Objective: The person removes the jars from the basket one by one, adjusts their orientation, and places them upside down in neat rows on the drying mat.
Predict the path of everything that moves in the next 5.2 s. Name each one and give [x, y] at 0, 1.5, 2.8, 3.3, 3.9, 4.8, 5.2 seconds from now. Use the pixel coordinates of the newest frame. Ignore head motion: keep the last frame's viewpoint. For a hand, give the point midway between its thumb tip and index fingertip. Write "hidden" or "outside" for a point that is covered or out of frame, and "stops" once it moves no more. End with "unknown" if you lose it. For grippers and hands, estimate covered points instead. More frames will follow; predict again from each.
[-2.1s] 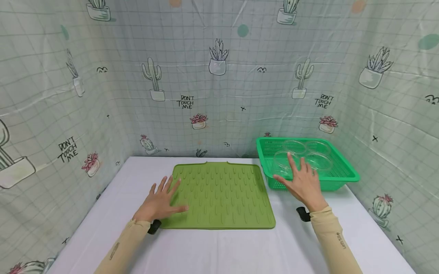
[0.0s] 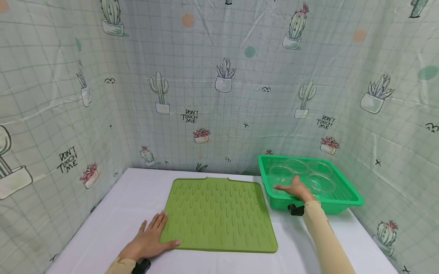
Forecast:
clear plastic jar: [281, 180] [282, 177] [261, 173] [250, 183] [243, 188] [229, 195] [228, 193]
left hand: [175, 225] [175, 225] [174, 225] [174, 225] [183, 213] [227, 191] [219, 190]
right hand: [287, 179] [287, 174] [269, 176] [258, 183] [249, 187] [234, 196] [237, 184]

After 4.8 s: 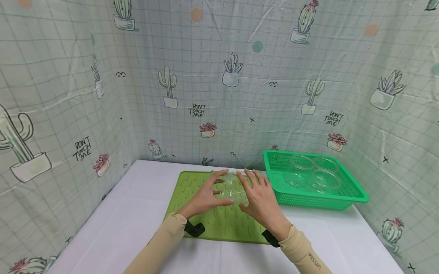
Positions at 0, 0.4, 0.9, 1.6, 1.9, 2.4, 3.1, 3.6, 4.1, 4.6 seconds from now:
clear plastic jar: [235, 187] [233, 184] [230, 184] [225, 186] [225, 187] [215, 178] [201, 172] [195, 175] [192, 177] [192, 177]
left hand: [232, 184] [225, 183] [220, 182] [216, 184] [207, 183] [183, 205] [180, 214] unknown
right hand: [240, 189] [242, 177] [256, 170] [243, 176] [242, 175] [230, 165] [206, 159] [199, 160] [196, 162] [196, 164]

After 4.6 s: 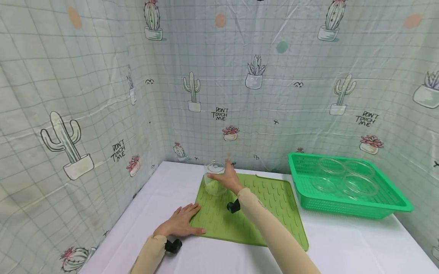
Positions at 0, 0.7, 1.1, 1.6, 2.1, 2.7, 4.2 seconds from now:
clear plastic jar: [357, 191] [357, 191] [357, 191] [357, 191] [357, 191] [355, 184] [337, 171]
right hand: [220, 166] [241, 174] [298, 176] [372, 183] [364, 187] [360, 181] [342, 162]

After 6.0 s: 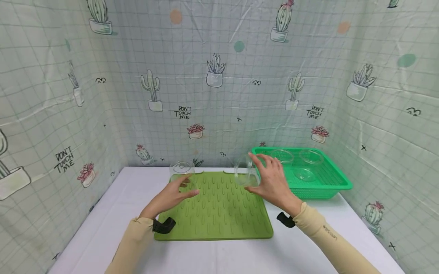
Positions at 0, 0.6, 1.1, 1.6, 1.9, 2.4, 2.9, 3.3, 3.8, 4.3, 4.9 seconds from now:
clear plastic jar: [248, 172] [239, 175] [236, 179] [233, 177] [231, 176] [232, 177] [233, 177] [233, 177] [236, 176] [232, 174] [225, 175]
left hand: [198, 181] [230, 174] [233, 175] [225, 174] [219, 171] [221, 172] [221, 175] [219, 174] [197, 185] [179, 212] [177, 217]
right hand: [248, 171] [239, 174] [236, 179] [239, 177] [262, 151] [258, 164] [249, 170] [247, 169] [251, 164] [245, 161] [229, 166]

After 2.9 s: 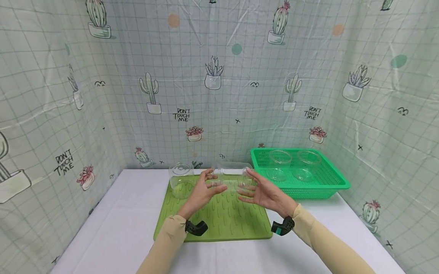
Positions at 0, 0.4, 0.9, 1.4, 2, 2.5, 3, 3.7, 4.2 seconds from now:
clear plastic jar: [232, 177] [232, 177] [235, 177] [231, 175] [225, 177] [222, 177] stops
left hand: [220, 176] [218, 175] [196, 187] [178, 214] [177, 219] stops
right hand: [248, 170] [246, 169] [250, 165] [244, 162] [228, 167] [223, 169] [222, 170] [238, 163] [274, 152]

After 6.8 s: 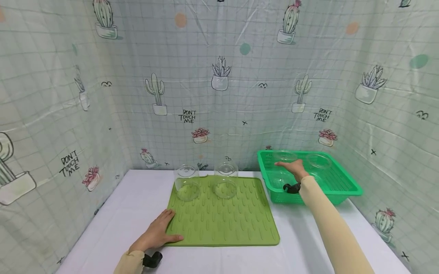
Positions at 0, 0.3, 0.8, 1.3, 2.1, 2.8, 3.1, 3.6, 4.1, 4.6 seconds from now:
clear plastic jar: [283, 167] [282, 164] [275, 160] [255, 162] [235, 180] [228, 189] stops
right hand: [290, 160] [289, 157] [281, 153] [260, 163] [241, 176] [230, 185] [232, 178] [258, 165] [243, 182] [241, 175]

